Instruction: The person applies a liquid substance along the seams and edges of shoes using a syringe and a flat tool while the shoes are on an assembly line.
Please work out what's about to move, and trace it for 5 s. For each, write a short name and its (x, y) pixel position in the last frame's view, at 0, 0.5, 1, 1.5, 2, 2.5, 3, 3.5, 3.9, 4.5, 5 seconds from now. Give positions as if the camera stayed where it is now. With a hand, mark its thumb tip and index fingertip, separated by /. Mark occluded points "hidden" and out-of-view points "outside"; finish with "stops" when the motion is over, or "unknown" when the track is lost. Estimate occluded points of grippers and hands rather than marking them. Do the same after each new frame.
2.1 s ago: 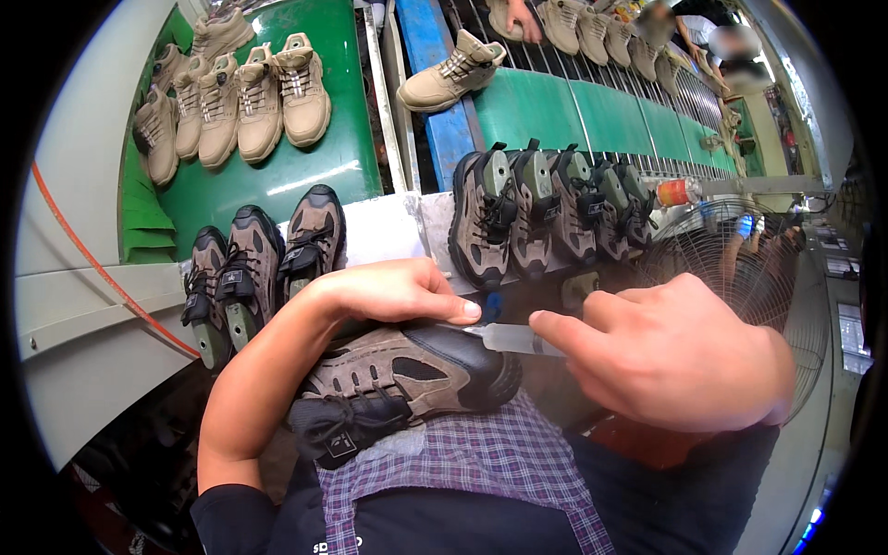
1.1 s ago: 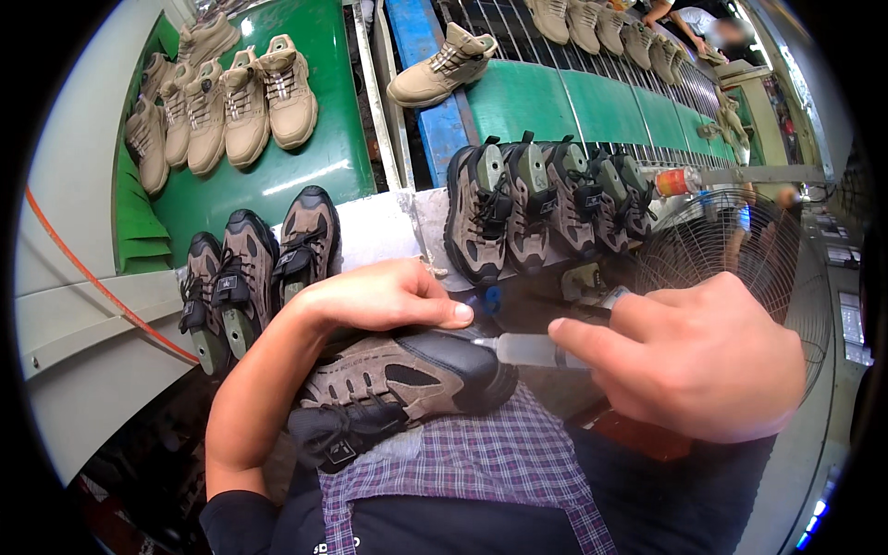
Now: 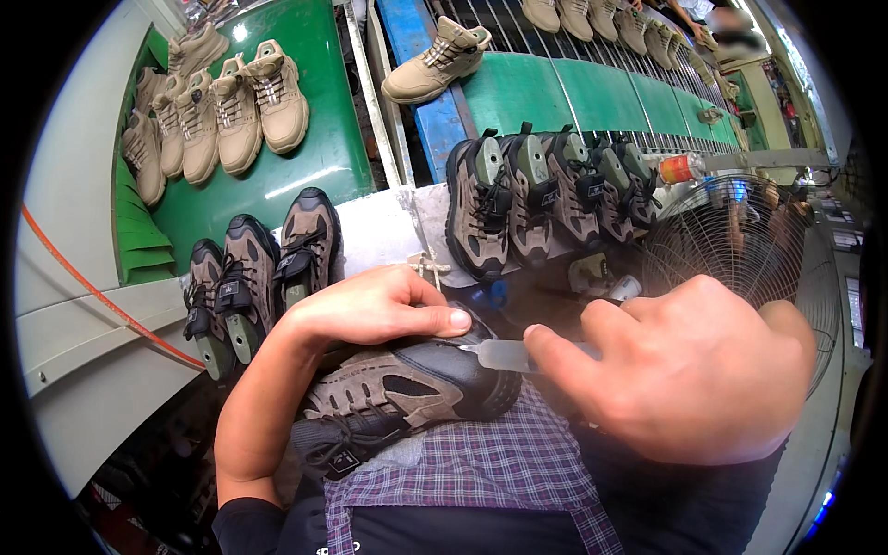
clear plastic syringe: (522, 357) (557, 287) (490, 222) (447, 127) (405, 146) (352, 135) (400, 216) (371, 238) (349, 260) (365, 269) (359, 280)
brown and black hiking shoe: (402, 393) (393, 375) (361, 362) (345, 263) (349, 297) (358, 313) (405, 336) (401, 352) (389, 372) (367, 356) (369, 345)
left hand: (464, 322)/(431, 340) (417, 283)/(425, 304) (360, 387)/(359, 293) (221, 192)/(283, 147) (246, 236)/(289, 180) (260, 264)/(305, 221) (295, 349)/(311, 287) (299, 309)/(328, 306) (301, 345)/(332, 330) (309, 384)/(305, 315) (323, 359)/(306, 291)
right hand: (614, 388)/(570, 343) (609, 331)/(567, 248) (509, 261)/(482, 231) (456, 165)/(441, 132) (412, 191)/(406, 151) (352, 175)/(348, 134) (411, 242)/(403, 220) (391, 260)/(378, 236) (380, 278)/(344, 245) (381, 297)/(365, 257) (417, 293)/(358, 250)

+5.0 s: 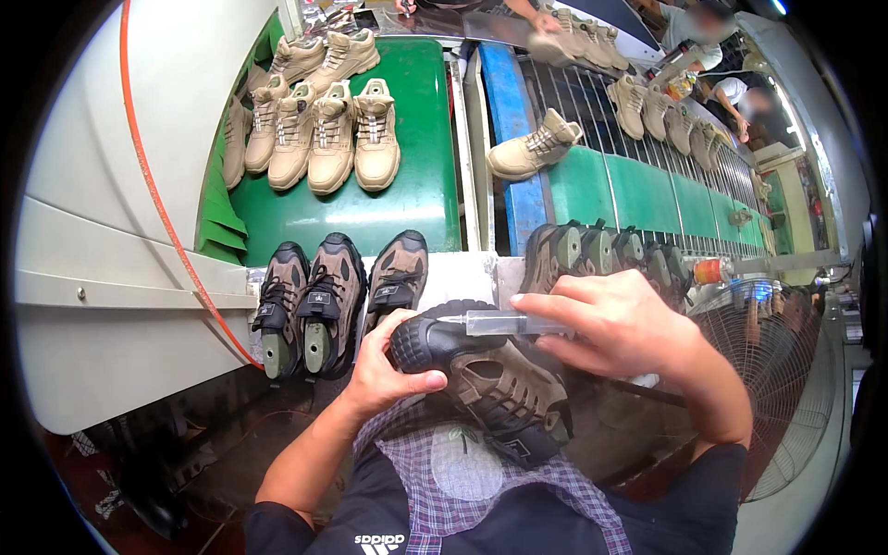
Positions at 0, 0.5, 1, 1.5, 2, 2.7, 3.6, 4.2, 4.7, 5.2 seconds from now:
clear plastic syringe: (516, 323) (504, 324) (509, 324) (496, 329) (488, 328) (479, 326) (500, 323) (569, 232) (528, 202) (554, 208)
brown and black hiking shoe: (488, 377) (491, 375) (491, 376) (487, 377) (484, 377) (487, 376) (482, 372) (495, 344) (540, 341) (595, 338)
left hand: (449, 381)/(434, 322) (451, 385)/(433, 325) (443, 389)/(425, 329) (439, 390)/(421, 333) (436, 393)/(416, 335) (428, 388)/(413, 334) (422, 387)/(407, 334) (407, 306)/(429, 269) (432, 258)/(473, 246) (494, 272)/(525, 252)
right hand: (554, 341)/(528, 302) (560, 332)/(533, 298) (574, 326)/(543, 296) (567, 340)/(531, 299) (556, 337)/(525, 301) (547, 336)/(527, 302) (563, 331)/(543, 303) (567, 279)/(566, 218) (520, 242)/(509, 207) (554, 251)/(536, 216)

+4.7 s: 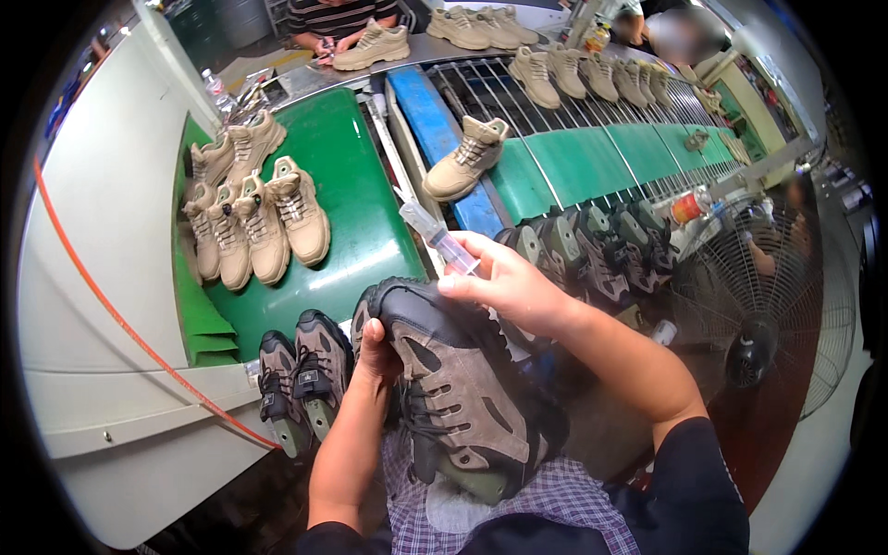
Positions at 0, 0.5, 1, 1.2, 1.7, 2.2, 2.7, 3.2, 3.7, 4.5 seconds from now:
clear plastic syringe: (440, 239) (465, 236) (463, 240) (468, 231) (582, 317) (612, 352) (614, 335) (615, 338) (613, 336) (663, 212)
brown and black hiking shoe: (465, 388) (498, 384) (499, 392) (491, 391) (426, 342) (419, 328) (449, 289) stops
brown and black hiking shoe: (524, 250) (524, 250) (524, 250) (524, 250) (524, 250) (524, 250) (623, 264) (606, 278) (571, 280) (713, 269)
left hand: (374, 321)/(420, 289) (427, 320)/(466, 281) (438, 326)/(474, 284) (427, 319)/(459, 281) (424, 294)/(421, 281) (422, 275)/(406, 263) (531, 263)/(491, 245) (526, 271)/(486, 250) (482, 261)/(464, 258) (514, 255)/(531, 258)
right hand: (441, 284)/(428, 248) (474, 283)/(456, 248) (480, 285)/(456, 251) (485, 270)/(467, 244) (576, 344)/(572, 329) (604, 369)/(602, 355) (610, 355)/(605, 340) (611, 356)/(605, 344) (609, 353)/(604, 338) (653, 238)/(651, 215)

